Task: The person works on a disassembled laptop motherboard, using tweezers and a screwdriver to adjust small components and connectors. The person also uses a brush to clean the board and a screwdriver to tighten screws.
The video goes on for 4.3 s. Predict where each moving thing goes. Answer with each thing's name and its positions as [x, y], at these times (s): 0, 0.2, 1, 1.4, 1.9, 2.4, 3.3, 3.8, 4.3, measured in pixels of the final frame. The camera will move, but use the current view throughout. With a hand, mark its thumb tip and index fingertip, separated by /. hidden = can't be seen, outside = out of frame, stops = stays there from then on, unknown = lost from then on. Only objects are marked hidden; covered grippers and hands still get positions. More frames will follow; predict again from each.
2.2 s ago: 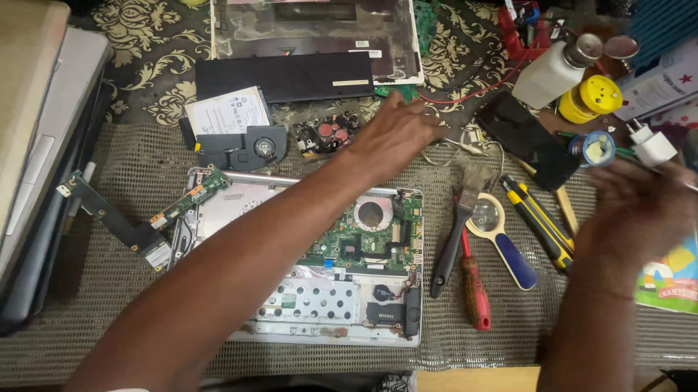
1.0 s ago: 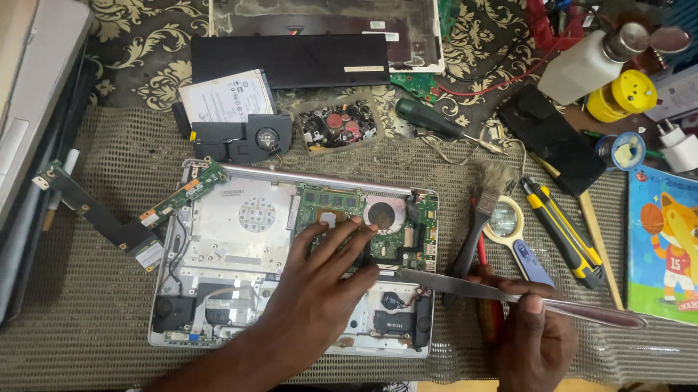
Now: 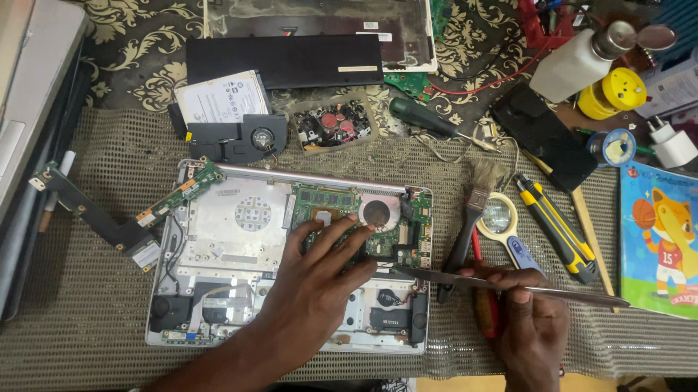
metal table knife: [508, 286] [501, 290] [510, 287] [502, 270] [501, 269] [502, 270] [506, 271] [509, 263] [492, 205]
left hand: [338, 279]/[368, 268] [342, 279]/[372, 265] [342, 282]/[371, 266] [343, 279]/[372, 267] [340, 280]/[372, 267] [340, 285]/[375, 265] [368, 315]/[369, 288] [366, 319]/[367, 264] [372, 272]/[380, 258]
right hand: [521, 290]/[497, 289] [509, 295]/[485, 292] [522, 277]/[488, 288] [509, 267]/[477, 269] [514, 272]/[492, 272] [514, 271]/[492, 270] [523, 272]/[503, 270] [528, 264]/[504, 261] [447, 230]/[455, 200]

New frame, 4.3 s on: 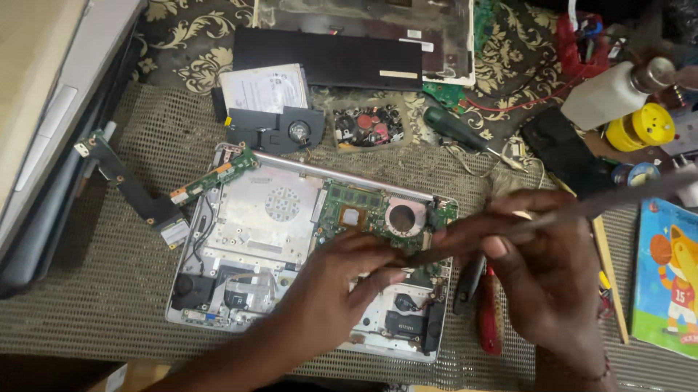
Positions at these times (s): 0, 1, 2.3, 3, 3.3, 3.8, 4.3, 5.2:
metal table knife: [540, 221] [491, 214] [458, 186] [430, 203] [375, 185] [357, 182] [350, 183] [340, 181]
left hand: [402, 275]/[410, 262] [379, 276]/[377, 219] [379, 276]/[378, 220] [378, 275]/[377, 218] [377, 276]/[381, 222] [375, 280]/[379, 221] [376, 279]/[378, 221] [376, 274]/[369, 236]
right hand: [491, 241]/[500, 213] [421, 251]/[414, 243] [411, 235]/[404, 242] [395, 250]/[389, 259] [375, 243]/[377, 247] [366, 236]/[366, 241] [363, 235]/[357, 237] [356, 233]/[340, 209]

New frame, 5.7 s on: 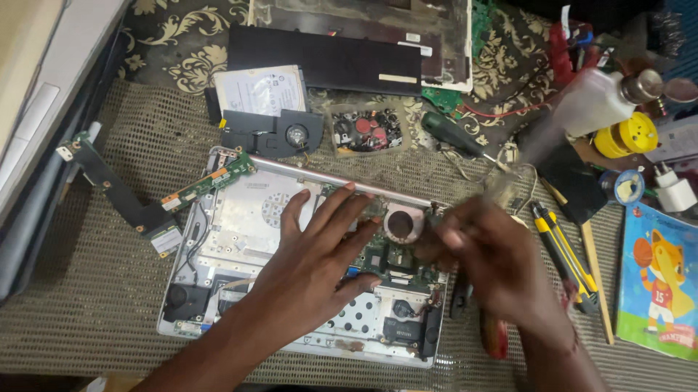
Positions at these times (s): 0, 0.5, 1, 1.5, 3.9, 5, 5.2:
metal table knife: [507, 180] [543, 247] [523, 229] [525, 233] [410, 309] [554, 298] [554, 302]
left hand: [378, 281]/[376, 224] [378, 282]/[376, 226] [378, 282]/[378, 225] [379, 280]/[378, 224] [388, 275]/[383, 221] [384, 269]/[391, 275] [384, 272]/[393, 272]
right hand: [441, 236]/[439, 240] [467, 266]/[462, 266] [458, 259]/[457, 258] [460, 262]/[460, 262] [426, 342]/[410, 301] [540, 280]/[538, 264] [535, 282]/[533, 266]

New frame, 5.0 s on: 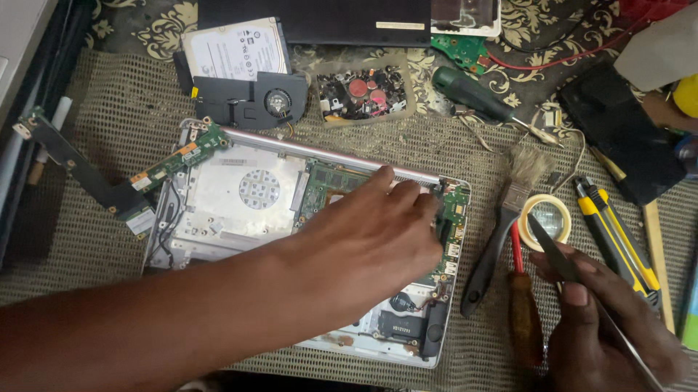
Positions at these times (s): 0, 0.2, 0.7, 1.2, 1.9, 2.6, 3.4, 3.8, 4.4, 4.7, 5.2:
metal table knife: [594, 302] [594, 306] [585, 306] [578, 302] [588, 314] [596, 320] [596, 320] [588, 312] [579, 303] [577, 299] [570, 293]
left hand: [378, 256]/[388, 264] [379, 260]/[390, 261] [388, 269]/[385, 268] [408, 259]/[379, 272] [393, 261]/[388, 272] [409, 261]/[388, 274] [384, 261]/[391, 267] [361, 259]/[382, 272] [362, 254]/[389, 256] [359, 257]/[385, 261] [374, 251]/[384, 264]
right hand: [575, 278]/[575, 257] [568, 280]/[568, 258] [563, 278]/[562, 257] [556, 276]/[558, 259] [555, 278]/[554, 256] [552, 271]/[556, 256] [556, 275]/[559, 256] [552, 270]/[552, 258] [550, 271]/[549, 253] [548, 266]/[547, 251] [546, 282]/[550, 286]

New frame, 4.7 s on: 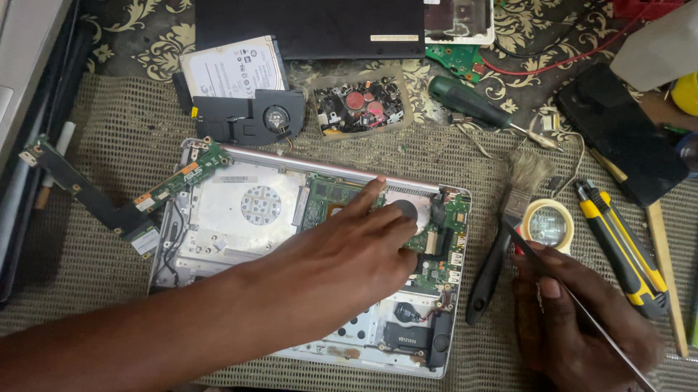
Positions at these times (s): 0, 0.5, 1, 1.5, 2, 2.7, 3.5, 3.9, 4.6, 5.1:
metal table knife: [580, 308] [573, 301] [549, 269] [545, 278] [519, 300] [423, 284] [419, 290] [417, 289] [417, 298] [415, 298]
left hand: [360, 270]/[386, 274] [375, 265]/[385, 278] [370, 259]/[388, 272] [372, 254]/[384, 274] [369, 254]/[384, 273] [369, 254]/[380, 276] [374, 254]/[378, 276] [367, 255]/[379, 275] stops
right hand: [550, 275]/[548, 259] [549, 290]/[553, 294] [500, 278]/[484, 279] [485, 280]/[474, 283] [481, 293]/[464, 292] [451, 321]/[441, 312] [438, 317]/[435, 311] [437, 318]/[435, 313] [424, 314]/[419, 318] [415, 302]/[421, 323]

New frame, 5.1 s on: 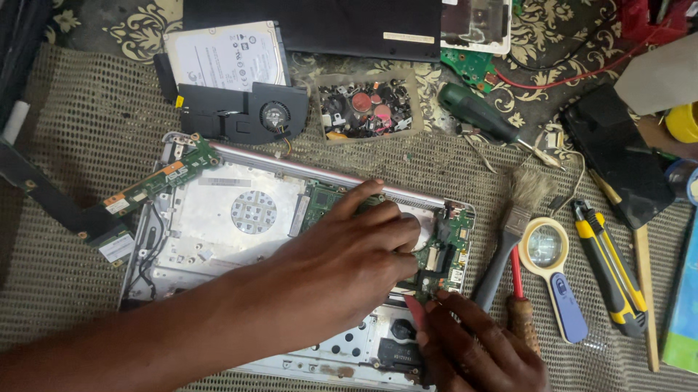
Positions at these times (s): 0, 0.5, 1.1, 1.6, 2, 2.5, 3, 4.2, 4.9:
metal table knife: [418, 315] [415, 311] [416, 311] [480, 375] [523, 355] [417, 318] outside outside outside
left hand: [374, 272]/[388, 291] [373, 270]/[387, 291] [385, 272]/[388, 292] [387, 271]/[390, 291] [388, 274]/[392, 292] [321, 323]/[391, 292] [347, 349]/[373, 303] [373, 334]/[396, 296] [375, 341]/[394, 299]
right hand: [417, 319]/[424, 342] [418, 323]/[418, 332] [422, 335]/[422, 331] [428, 331]/[426, 324] [440, 325]/[435, 310] [414, 331]/[424, 340] [434, 337]/[423, 313] [453, 331]/[441, 313] [450, 334]/[441, 314]

